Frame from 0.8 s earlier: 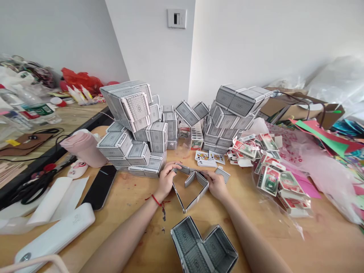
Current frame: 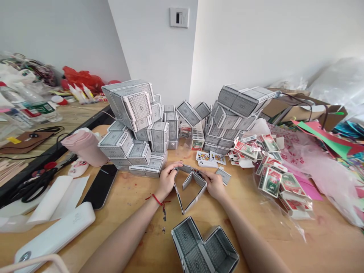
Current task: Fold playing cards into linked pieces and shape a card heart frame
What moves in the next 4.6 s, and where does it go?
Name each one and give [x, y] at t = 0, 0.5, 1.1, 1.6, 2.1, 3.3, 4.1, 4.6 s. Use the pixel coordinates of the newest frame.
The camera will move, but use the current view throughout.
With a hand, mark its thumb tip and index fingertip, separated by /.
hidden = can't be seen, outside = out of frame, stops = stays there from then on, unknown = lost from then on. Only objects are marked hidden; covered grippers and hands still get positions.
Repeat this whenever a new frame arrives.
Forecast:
linked playing-card heart frame: [190, 187] [190, 188] [190, 189] [191, 187] [192, 190] [189, 186] [193, 181] [193, 180]
left hand: [176, 171]/[183, 167] [177, 171]/[185, 168] [179, 172]/[187, 169] [181, 174]/[189, 169] [183, 177]/[193, 172] [180, 173]/[187, 169] [175, 173]/[181, 167] [185, 176]/[184, 174]
right hand: [202, 175]/[196, 173] [203, 174]/[196, 173] [200, 174]/[194, 173] [204, 168]/[206, 168] [199, 172]/[198, 163] [200, 170]/[197, 170] [212, 174]/[206, 163] [209, 176]/[203, 167]

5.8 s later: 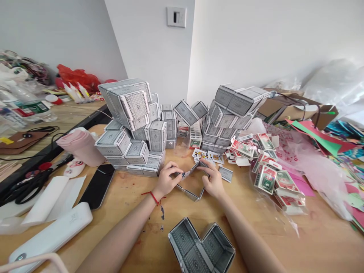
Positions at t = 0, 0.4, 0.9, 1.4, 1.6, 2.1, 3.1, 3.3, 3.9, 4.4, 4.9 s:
right hand: [206, 177]/[196, 170] [206, 177]/[196, 169] [206, 176]/[197, 168] [205, 176]/[197, 168] [205, 176]/[196, 170] [208, 172]/[202, 163] [206, 175]/[197, 169] [203, 176]/[196, 169] [204, 173]/[198, 166] [205, 173]/[198, 167] [203, 172]/[199, 169]

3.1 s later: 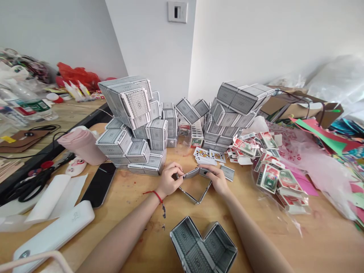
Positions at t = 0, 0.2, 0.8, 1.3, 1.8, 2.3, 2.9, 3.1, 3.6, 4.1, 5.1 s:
linked playing-card heart frame: [194, 184] [193, 185] [194, 183] [195, 182] [195, 184] [195, 182] [199, 166] [200, 163] [202, 168] [203, 171] [201, 171]
left hand: [183, 176]/[183, 179] [183, 177]/[183, 178] [179, 178]/[183, 175] [180, 175]/[184, 174] [179, 178]/[182, 179] [179, 174]/[184, 175] [188, 168]/[186, 143] [192, 169]/[187, 144] [189, 175]/[192, 149] [189, 178]/[191, 153] [191, 177]/[189, 156]
right hand: [207, 174]/[199, 168] [205, 175]/[197, 168] [206, 172]/[199, 165] [207, 172]/[200, 166] [205, 171]/[200, 168] [207, 164]/[204, 162] [211, 162]/[210, 145] [213, 167]/[212, 146] [213, 178]/[206, 152] [215, 183]/[206, 157] [211, 181]/[203, 156]

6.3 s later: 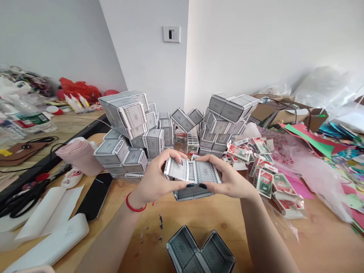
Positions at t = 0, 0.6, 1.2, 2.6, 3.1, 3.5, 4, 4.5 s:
linked playing-card heart frame: [193, 177] [194, 178] [193, 178] [200, 205] [194, 194] [186, 186] [184, 182] [188, 182]
left hand: [188, 183]/[181, 166] [189, 183]/[179, 167] [189, 177]/[179, 164] [192, 184]/[195, 190] [180, 168]/[187, 169] [180, 161]/[174, 146] [185, 172]/[185, 156] [180, 172]/[188, 165]
right hand: [203, 186]/[197, 162] [204, 185]/[197, 162] [203, 180]/[196, 160] [198, 173]/[202, 179] [198, 171]/[190, 166] [199, 166]/[190, 162] [190, 172]/[185, 163] [196, 173]/[190, 171]

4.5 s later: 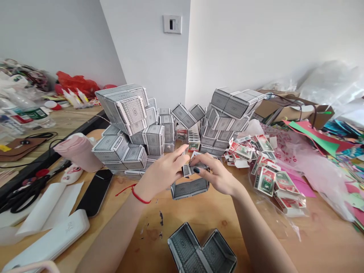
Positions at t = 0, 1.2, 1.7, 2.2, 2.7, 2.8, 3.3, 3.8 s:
linked playing-card heart frame: [189, 180] [191, 186] [188, 188] [185, 188] [189, 180] [189, 178] [192, 168] [194, 171]
left hand: [181, 170]/[189, 162] [184, 174]/[189, 168] [183, 174]/[186, 170] [179, 173]/[186, 169] [184, 168]/[182, 157] [184, 168]/[182, 157] [188, 173]/[184, 154] [190, 178]/[190, 154]
right hand: [197, 171]/[191, 169] [191, 177]/[186, 169] [189, 179]/[183, 173] [189, 181]/[185, 168] [194, 168]/[192, 158] [194, 171]/[191, 162] [197, 175]/[198, 158] [200, 177]/[200, 158]

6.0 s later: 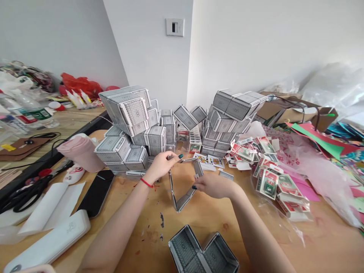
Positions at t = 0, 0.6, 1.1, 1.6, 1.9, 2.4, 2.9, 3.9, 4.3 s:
linked playing-card heart frame: [186, 182] [190, 183] [193, 182] [192, 183] [192, 184] [194, 187] [197, 188] [190, 190] [192, 192]
left hand: [180, 158]/[179, 160] [180, 170]/[179, 157] [181, 165]/[184, 163] [180, 164]/[186, 162] [181, 164]/[186, 162] [185, 166]/[188, 165] [184, 161]/[191, 166] unknown
right hand: [196, 184]/[201, 193] [202, 171]/[199, 166] [202, 163]/[197, 164] [202, 163]/[199, 165] [201, 167]/[197, 168] [199, 169]/[196, 165] [196, 162]/[189, 163] [199, 158]/[189, 159] [191, 165]/[187, 160]

